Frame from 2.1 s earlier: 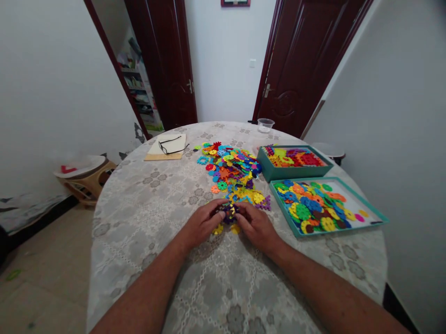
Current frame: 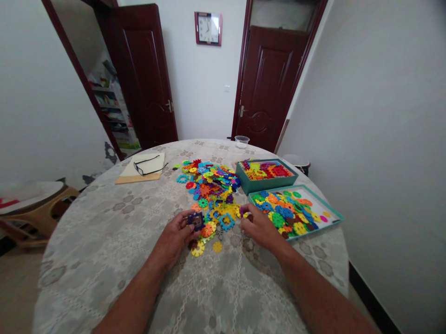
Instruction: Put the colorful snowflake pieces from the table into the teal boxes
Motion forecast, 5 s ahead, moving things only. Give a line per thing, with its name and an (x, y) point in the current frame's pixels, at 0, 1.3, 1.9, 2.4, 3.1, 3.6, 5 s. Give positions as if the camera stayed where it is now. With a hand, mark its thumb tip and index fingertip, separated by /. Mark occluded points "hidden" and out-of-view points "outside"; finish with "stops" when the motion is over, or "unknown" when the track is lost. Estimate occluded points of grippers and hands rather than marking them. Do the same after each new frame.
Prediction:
dark purple gear pieces: (196, 221) (186, 216) (203, 223) (222, 228) (293, 197) (299, 194) hidden
purple plastic piece: (246, 215) (232, 165) hidden hidden hidden hidden hidden
left hand: (198, 227)/(195, 213) (186, 217)/(186, 209) (201, 231)/(204, 213) (202, 234)/(204, 226) (205, 237)/(204, 228) (204, 236)/(206, 230) (206, 241)/(205, 231)
right hand: (244, 220)/(240, 214) (241, 166)/(239, 161) (209, 224)/(202, 214) (227, 225)/(222, 220) (297, 195)/(296, 191) (304, 193)/(304, 189) (244, 205)/(240, 201)

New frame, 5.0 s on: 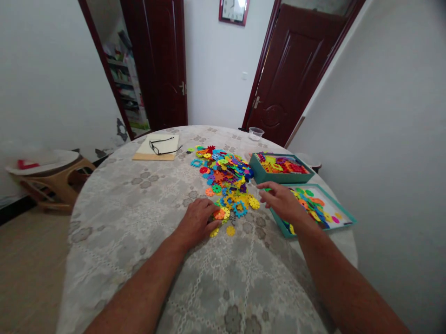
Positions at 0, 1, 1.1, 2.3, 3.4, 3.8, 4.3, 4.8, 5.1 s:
blue ring gear pieces: (240, 210) (232, 204) (231, 204) (217, 197) (219, 202) (218, 204) (253, 184) hidden hidden
left hand: (220, 222)/(220, 214) (216, 220)/(220, 214) (216, 219)/(221, 214) (213, 201)/(210, 189) (213, 204)/(214, 192) (217, 209)/(217, 193) (213, 206)/(214, 198) (213, 221)/(216, 205) (216, 234)/(219, 210)
right hand: (262, 193)/(257, 189) (236, 203)/(234, 203) (233, 204)/(233, 203) (231, 204)/(230, 194) (226, 212)/(224, 196) (222, 213)/(219, 196) (252, 188)/(252, 187) (283, 158)/(283, 155) (253, 203)/(249, 198)

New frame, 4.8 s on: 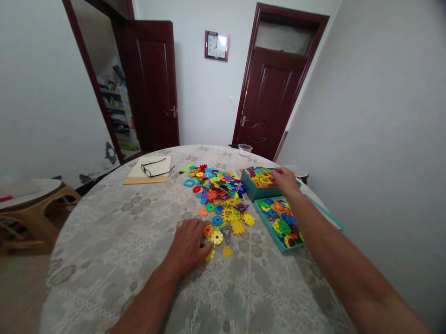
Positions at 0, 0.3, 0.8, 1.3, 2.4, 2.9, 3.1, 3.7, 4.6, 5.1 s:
large yellow gear pieces: (238, 226) (238, 226) (238, 232) (231, 236) (240, 215) (230, 214) (229, 220) (258, 186) (261, 178) (261, 178)
left hand: (209, 243)/(211, 226) (213, 257)/(214, 230) (209, 246)/(213, 231) (194, 230)/(203, 224) (203, 229)/(206, 227) (201, 234)/(207, 229) (202, 234)/(207, 230) (198, 230)/(201, 228) (194, 229)/(199, 224) (194, 229)/(198, 226)
right hand: (271, 173)/(271, 170) (247, 220)/(243, 214) (237, 240)/(235, 224) (232, 246)/(227, 229) (237, 219)/(236, 210) (230, 221)/(231, 210) (230, 225)/(232, 216) (259, 189)/(258, 186) (223, 227)/(218, 216) (225, 231)/(221, 219)

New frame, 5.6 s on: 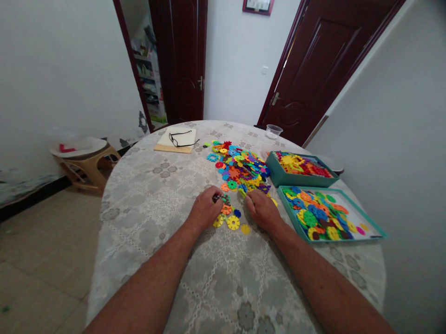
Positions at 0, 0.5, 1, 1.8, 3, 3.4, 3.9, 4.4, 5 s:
lime green ring gear pieces: (243, 192) (231, 200) (217, 189) (224, 194) (228, 206) (228, 206) (226, 202) (226, 207) (225, 202)
left hand: (219, 201)/(222, 199) (228, 204)/(228, 197) (220, 190)/(218, 190) (224, 195)/(222, 190) (230, 216)/(232, 191) (229, 214)/(234, 193) (226, 206)/(229, 195) (222, 208)/(229, 203) (222, 203)/(228, 191)
right hand: (247, 198)/(245, 201) (241, 200)/(237, 207) (237, 220)/(242, 223) (247, 204)/(250, 204) (235, 211)/(235, 208) (234, 210)/(233, 208) (271, 189)/(267, 183) (264, 185)/(262, 187) (258, 198)/(254, 198)

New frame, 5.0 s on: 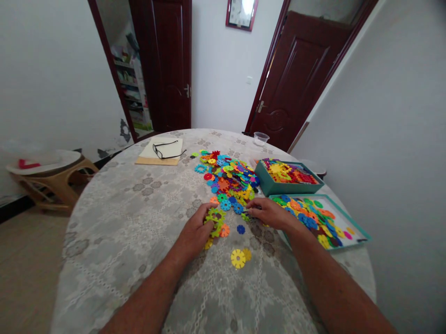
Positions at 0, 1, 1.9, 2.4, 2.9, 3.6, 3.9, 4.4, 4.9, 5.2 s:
lime green ring gear pieces: (215, 221) (212, 220) (207, 218) (202, 214) (197, 215) (214, 222) (215, 225) (265, 192) hidden hidden
purple plastic piece: (249, 208) (252, 193) (270, 145) hidden hidden hidden hidden hidden hidden hidden
yellow snowflake piece: (238, 259) (238, 259) (238, 259) (238, 259) (241, 250) (242, 243) (243, 241) (244, 236) stops
left hand: (212, 223)/(218, 208) (209, 221)/(216, 213) (206, 216)/(209, 212) (201, 215)/(202, 206) (199, 216)/(199, 207) (212, 219)/(217, 208) (214, 220)/(220, 209) (211, 225)/(212, 209) (206, 253)/(213, 225) (201, 245)/(209, 231)
right hand: (249, 212)/(245, 212) (246, 201)/(250, 196) (270, 153)/(270, 148) (252, 195)/(247, 194) (241, 257)/(236, 250) (222, 228)/(219, 222) (220, 229)/(219, 229) (274, 195)/(275, 199) (297, 170)/(294, 170) (266, 224)/(260, 217)

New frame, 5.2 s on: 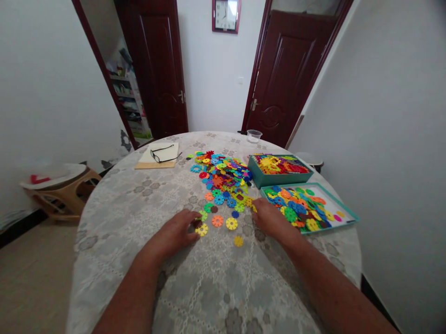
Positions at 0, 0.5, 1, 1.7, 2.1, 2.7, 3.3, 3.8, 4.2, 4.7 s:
yellow snowflake piece: (201, 229) (216, 222) (226, 216) (232, 219) (236, 220) (289, 191) hidden hidden hidden hidden
yellow snowflake piece: (231, 224) (231, 224) (231, 224) (231, 224) (231, 224) (231, 224) (231, 224) (235, 224) (240, 242) (240, 215)
lime green snowflake piece: hidden hidden hidden hidden (208, 207) (209, 206) (208, 207) (210, 207) (197, 190) (227, 208)
left hand: (196, 234)/(204, 222) (211, 229)/(215, 224) (226, 220)/(226, 216) (225, 220)/(227, 215) (229, 224)/(234, 222) (213, 204)/(214, 202) (208, 211)/(207, 206) (209, 210)/(211, 204) (194, 188)/(194, 190) (225, 209)/(226, 209)
right hand: (257, 213)/(252, 207) (249, 216)/(243, 206) (250, 215)/(246, 214) (243, 221)/(239, 218) (239, 223)/(236, 216) (291, 193)/(287, 189) (242, 224)/(244, 223) (239, 223)/(240, 223) (244, 246)/(241, 245) (241, 219)/(237, 206)

